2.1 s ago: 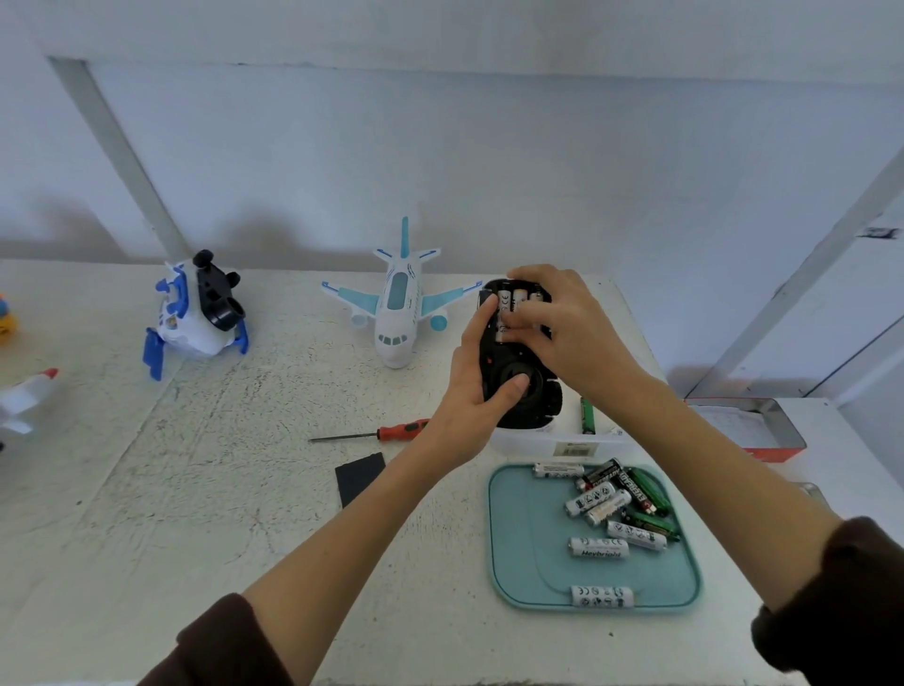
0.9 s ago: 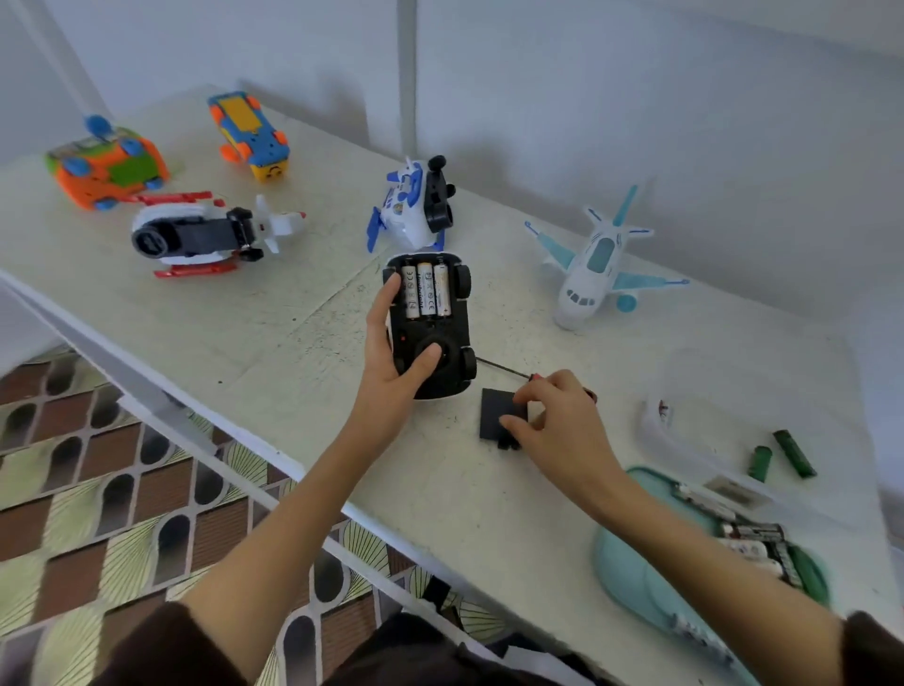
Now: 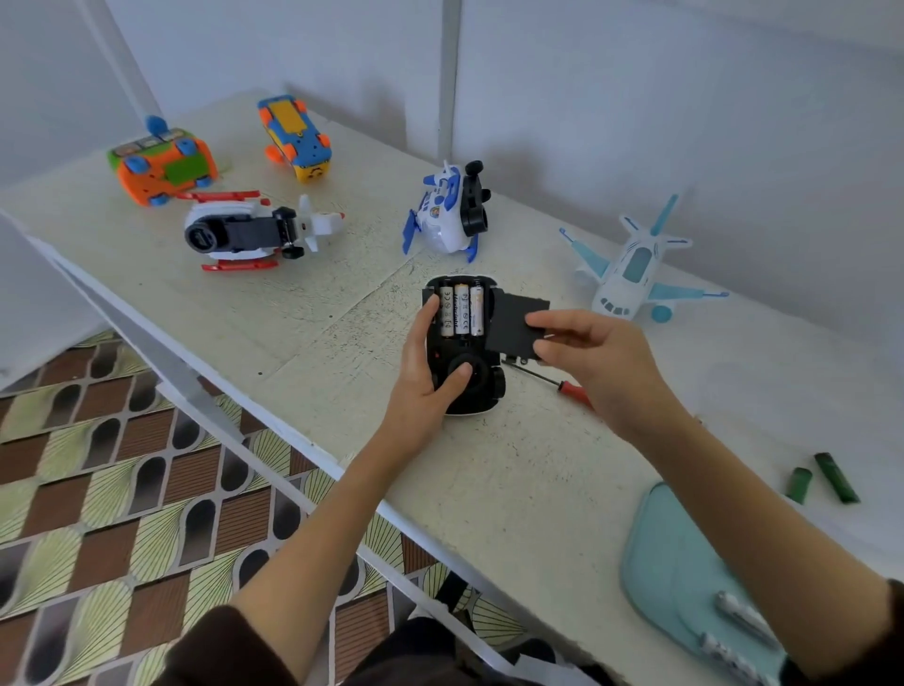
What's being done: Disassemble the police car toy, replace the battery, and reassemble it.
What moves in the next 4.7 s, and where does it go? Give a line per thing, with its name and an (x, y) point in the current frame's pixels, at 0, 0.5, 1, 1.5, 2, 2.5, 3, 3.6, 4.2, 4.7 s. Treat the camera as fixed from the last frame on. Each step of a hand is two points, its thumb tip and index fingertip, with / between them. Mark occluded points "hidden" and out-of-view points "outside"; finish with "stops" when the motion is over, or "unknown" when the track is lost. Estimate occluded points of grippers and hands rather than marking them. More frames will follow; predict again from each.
black car battery cover: (516, 325) (466, 313) (461, 307) (460, 303) (458, 304) (458, 306) (455, 307) (455, 304) (458, 308) (458, 311)
right hand: (534, 347)/(525, 318) (490, 323)/(482, 304) (486, 336)/(478, 300) (483, 329)/(478, 301) (488, 328)/(478, 299) (485, 331)/(480, 301) (488, 326)/(480, 301) (488, 316)/(481, 293) (482, 333)/(477, 317) (510, 324)/(502, 308)

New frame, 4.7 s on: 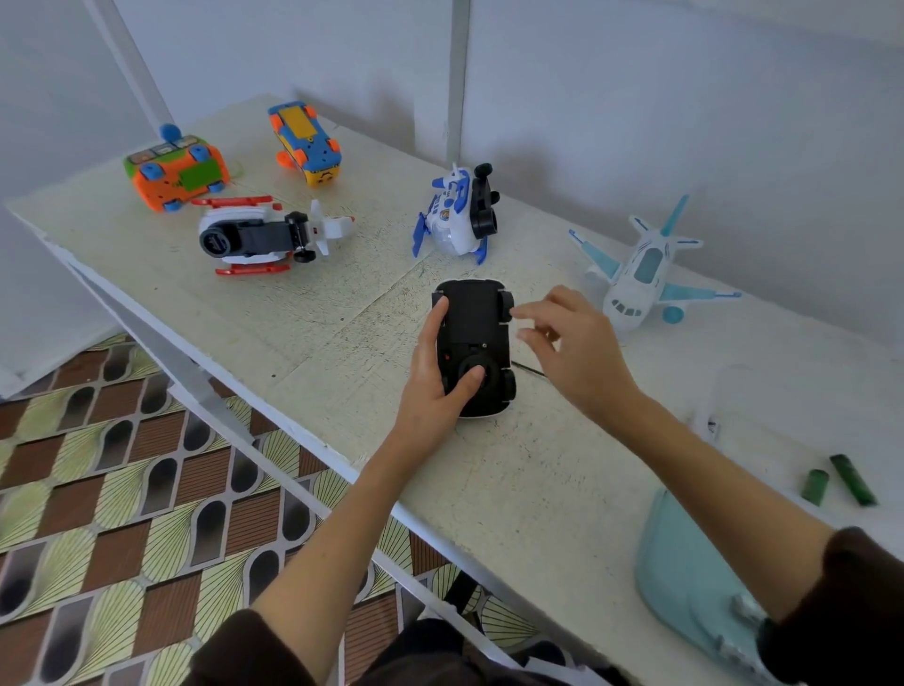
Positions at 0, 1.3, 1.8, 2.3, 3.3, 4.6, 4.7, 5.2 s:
red-handled screwdriver: (540, 372) (563, 372) (553, 372) (556, 369) (547, 330) (535, 324) (533, 312) (535, 320)
right hand: (523, 325)/(514, 309) (562, 375)/(549, 359) (552, 373)/(538, 360) (556, 369)/(540, 357) (533, 299)/(553, 303) (526, 284)/(552, 284) (541, 298)/(546, 270) (530, 278)/(552, 273)

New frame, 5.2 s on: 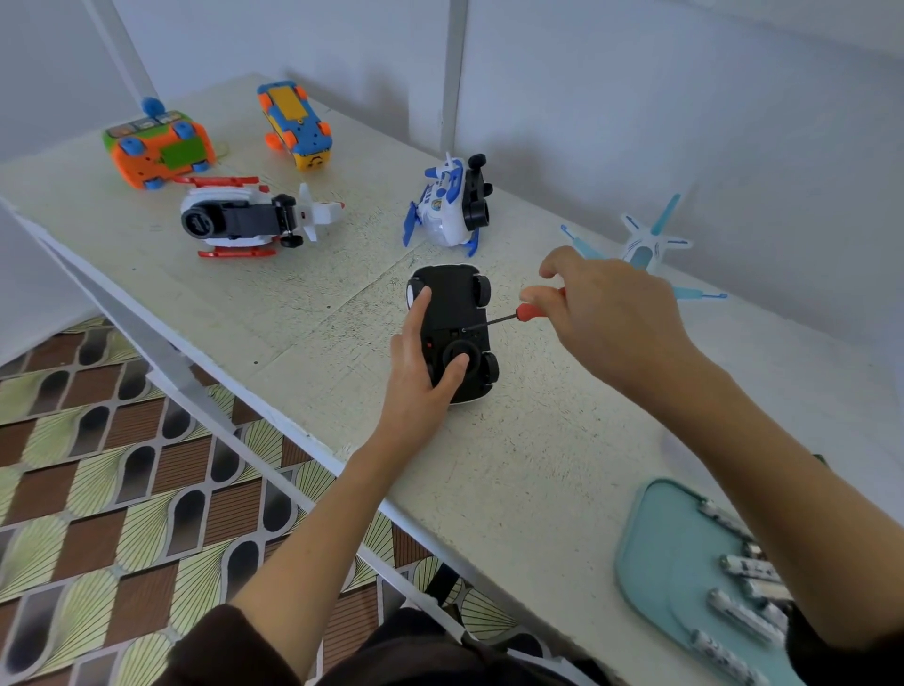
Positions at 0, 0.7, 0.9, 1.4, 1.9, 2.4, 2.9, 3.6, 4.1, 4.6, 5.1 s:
white police car toy: (452, 332) (451, 333) (451, 333) (451, 333) (452, 333) (452, 332) (452, 332) (421, 294) (419, 319) (421, 329) (449, 352)
red-handled screwdriver: (525, 313) (529, 307) (528, 321) (528, 316) (534, 354) (591, 422) (574, 429) (580, 438) stops
left hand: (464, 354)/(428, 290) (464, 358)/(429, 291) (464, 357)/(430, 289) (463, 359)/(430, 290) (467, 361)/(430, 286) (464, 355)/(429, 286) (467, 355)/(433, 286) (410, 328)/(382, 223) (397, 360)/(378, 291) (411, 373)/(401, 306) (430, 394)/(423, 333)
right hand: (521, 270)/(544, 266) (524, 289)/(542, 241) (522, 276)/(546, 266) (525, 300)/(549, 301) (520, 353)/(541, 349) (593, 424)/(599, 411) (574, 421)/(584, 399) (434, 262)/(439, 264) (443, 310)/(440, 273) (447, 334)/(446, 272) (473, 353)/(472, 297)

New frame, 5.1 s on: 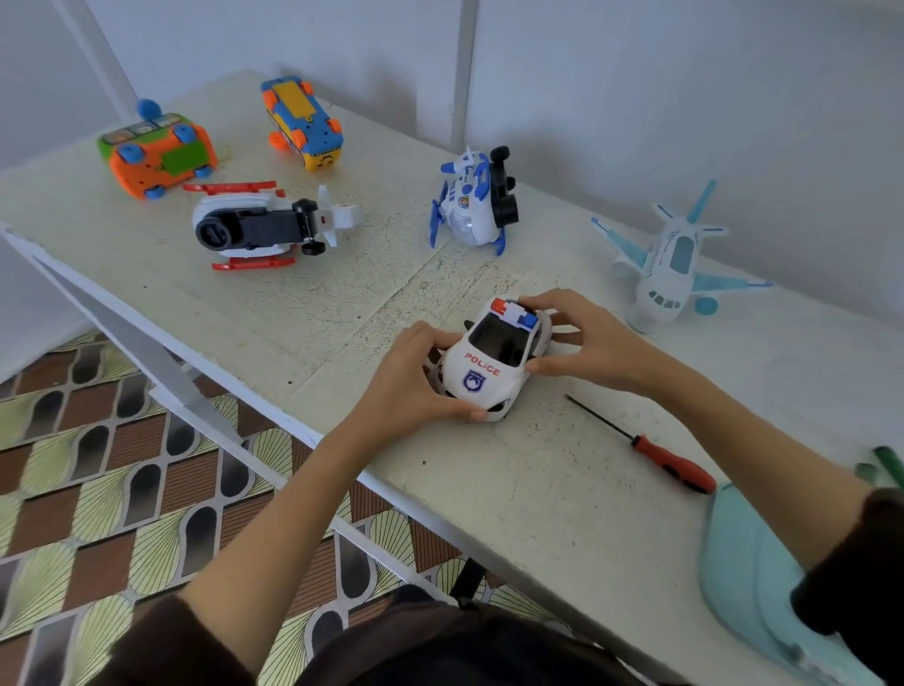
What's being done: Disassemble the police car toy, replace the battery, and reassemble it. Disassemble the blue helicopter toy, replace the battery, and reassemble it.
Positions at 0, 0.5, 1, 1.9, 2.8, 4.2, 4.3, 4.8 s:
blue and white helicopter toy: (475, 199) (475, 199) (479, 196) (471, 176) (491, 153) (513, 138) (513, 143) (475, 157)
left hand: (489, 409)/(472, 342) (481, 390)/(466, 332) (501, 232)/(456, 175) (449, 183)/(445, 155) (474, 125)/(464, 78) (525, 198)/(486, 87) (525, 202)/(488, 95) (500, 204)/(459, 114)
right hand: (523, 361)/(516, 300) (543, 346)/(519, 286) (534, 218)/(513, 178) (527, 179)/(521, 112) (511, 165)/(529, 134) (507, 120)/(536, 46) (507, 125)/(535, 52) (605, 306)/(603, 286)

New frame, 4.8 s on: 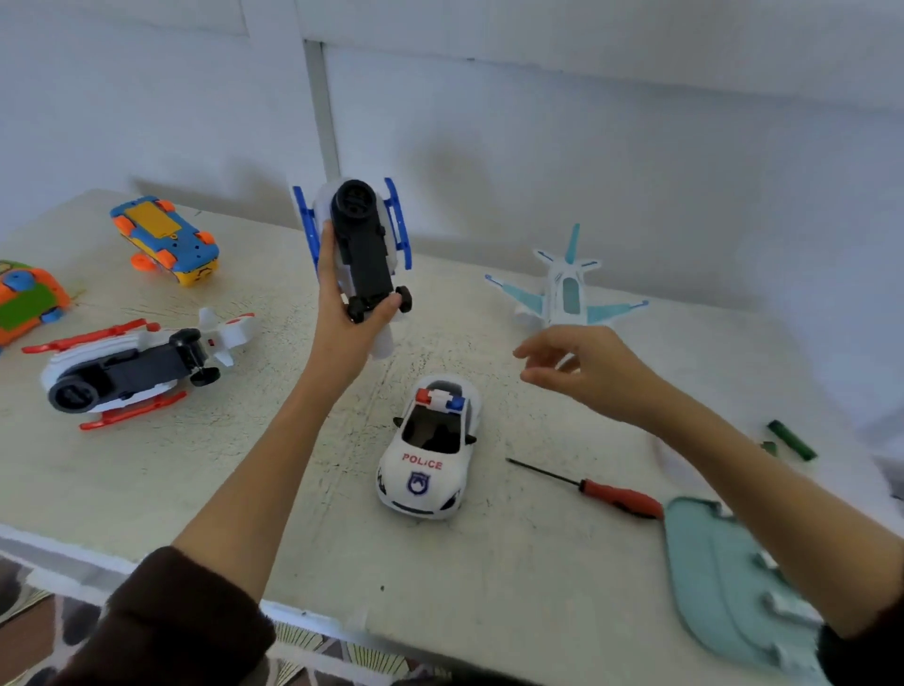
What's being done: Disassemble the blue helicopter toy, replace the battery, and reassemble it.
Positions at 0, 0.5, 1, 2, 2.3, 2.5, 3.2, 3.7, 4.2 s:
red-handled screwdriver: (586, 487) (587, 485) (516, 333) (422, 326) (415, 324) (400, 323) (386, 304) (384, 305) (389, 299)
blue and white helicopter toy: (360, 250) (364, 260) (341, 272) (323, 284) (324, 283) (332, 283) (339, 285) (312, 281) (321, 282)
left hand: (395, 294)/(332, 220) (399, 305)/(343, 237) (374, 322)/(315, 241) (370, 331)/(288, 254) (373, 332)/(292, 251) (378, 330)/(297, 249) (380, 335)/(306, 250) (363, 328)/(284, 252) (369, 330)/(293, 253)
right hand: (519, 371)/(511, 351) (599, 493)/(585, 463) (516, 352)/(505, 321) (428, 324)/(410, 306) (422, 328)/(403, 319) (379, 333)/(364, 304) (366, 284)/(402, 296) (384, 309)/(362, 301) (354, 284)/(388, 295)

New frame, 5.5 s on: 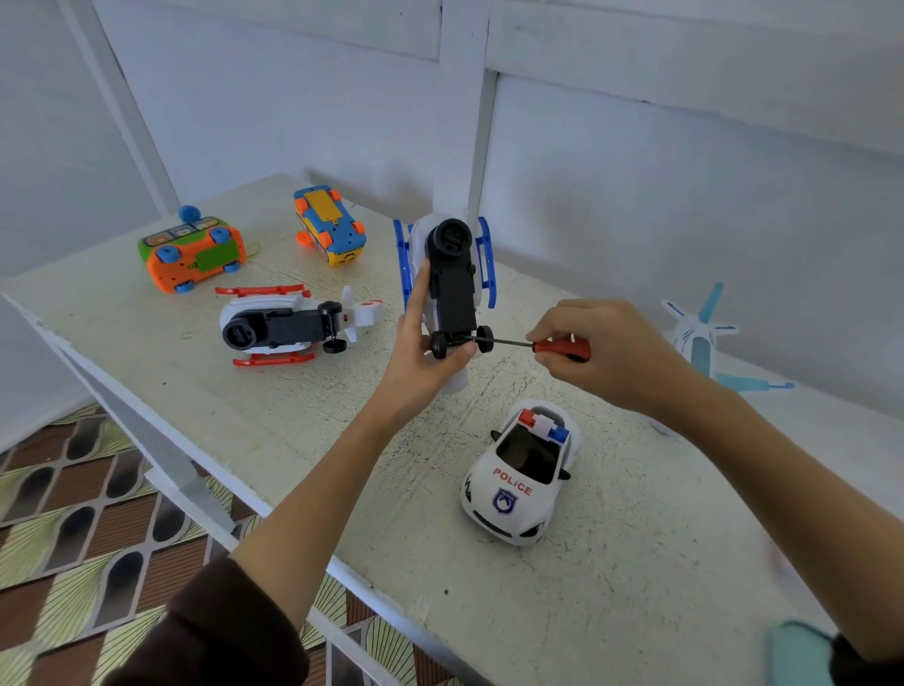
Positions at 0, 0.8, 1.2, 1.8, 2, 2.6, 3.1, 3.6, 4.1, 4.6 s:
red-handled screwdriver: (541, 345) (532, 355) (543, 325) (548, 280) (552, 277) (616, 280) outside outside outside outside
blue and white helicopter toy: (449, 284) (438, 273) (441, 276) (455, 284) (455, 283) (534, 250) (811, 260) outside outside outside
left hand: (472, 344)/(431, 260) (466, 339)/(417, 253) (465, 318)/(425, 250) (472, 322)/(447, 258) (469, 323)/(447, 259) (544, 300)/(538, 219) (790, 313)/(827, 213) outside outside outside
right hand: (538, 347)/(527, 344) (523, 356)/(527, 355) (537, 328)/(540, 328) (543, 283)/(548, 290) (547, 281)/(548, 282) (611, 282)/(613, 284) outside outside outside outside

